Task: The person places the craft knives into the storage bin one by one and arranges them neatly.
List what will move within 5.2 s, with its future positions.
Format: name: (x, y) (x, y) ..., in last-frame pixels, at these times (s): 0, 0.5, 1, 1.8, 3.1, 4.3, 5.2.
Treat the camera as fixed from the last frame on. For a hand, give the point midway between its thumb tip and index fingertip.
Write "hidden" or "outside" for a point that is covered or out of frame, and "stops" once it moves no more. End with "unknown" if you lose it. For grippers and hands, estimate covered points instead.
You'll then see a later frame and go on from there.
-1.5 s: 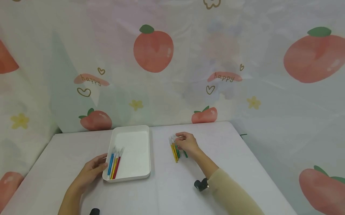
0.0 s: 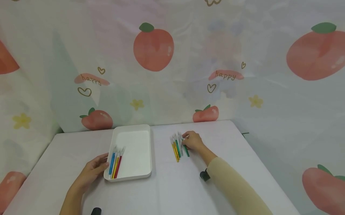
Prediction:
green craft knife: (185, 146) (186, 147) (182, 146) (170, 144) (145, 148) (129, 157) (126, 163)
right hand: (189, 139) (189, 138) (185, 137) (174, 137) (149, 140) (135, 148) (135, 154)

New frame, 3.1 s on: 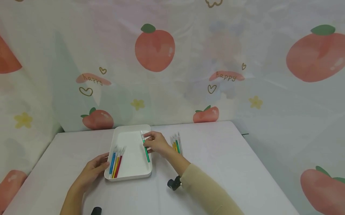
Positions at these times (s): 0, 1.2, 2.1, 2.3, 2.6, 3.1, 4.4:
green craft knife: (146, 148) (130, 156) (126, 162) stops
right hand: (150, 140) (136, 148) (135, 154) (136, 154) (136, 152) (149, 144) (184, 136)

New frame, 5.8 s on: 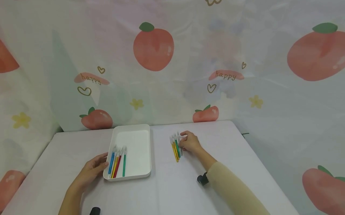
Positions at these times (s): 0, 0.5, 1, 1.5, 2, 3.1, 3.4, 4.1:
silver craft knife: (180, 145) (183, 145) (183, 146) (183, 147) (181, 146) (164, 147) (159, 148) (146, 150)
right hand: (186, 139) (187, 138) (184, 138) (186, 138) (184, 138) (168, 139) (162, 140) (150, 142)

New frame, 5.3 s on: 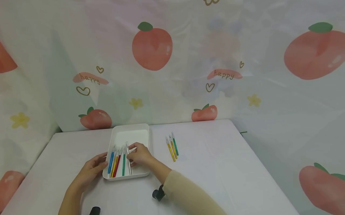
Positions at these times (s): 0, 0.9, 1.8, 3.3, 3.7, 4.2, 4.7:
green craft knife: (175, 145) (175, 145) (175, 145) (175, 144) (180, 145) (186, 144) (186, 142)
right hand: (134, 153) (135, 153) (144, 143) (180, 146) (187, 148) (189, 138) (191, 139)

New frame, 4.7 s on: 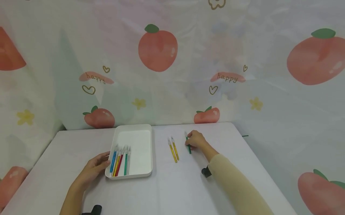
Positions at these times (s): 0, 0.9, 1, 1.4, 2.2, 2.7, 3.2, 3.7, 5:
green craft knife: (188, 143) (185, 144) (185, 143) (181, 143) (173, 145) (165, 147) (155, 149) (144, 151) (131, 160)
right hand: (193, 140) (190, 139) (189, 139) (185, 138) (177, 141) (170, 143) (160, 145) (148, 148) (140, 153)

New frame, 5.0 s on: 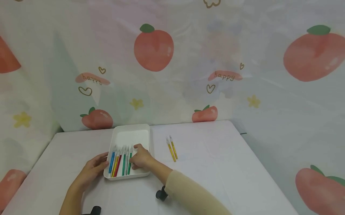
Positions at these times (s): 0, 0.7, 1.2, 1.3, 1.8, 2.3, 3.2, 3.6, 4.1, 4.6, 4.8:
gold craft knife: (174, 148) (174, 148) (174, 148) (174, 148) (174, 148) (174, 148) (180, 147) (180, 147) (176, 146) (168, 147) (165, 147)
right hand: (138, 153) (145, 144) (161, 139) (164, 138) (176, 137) (180, 139) (185, 141) (185, 142) (181, 141) (172, 141) (170, 142)

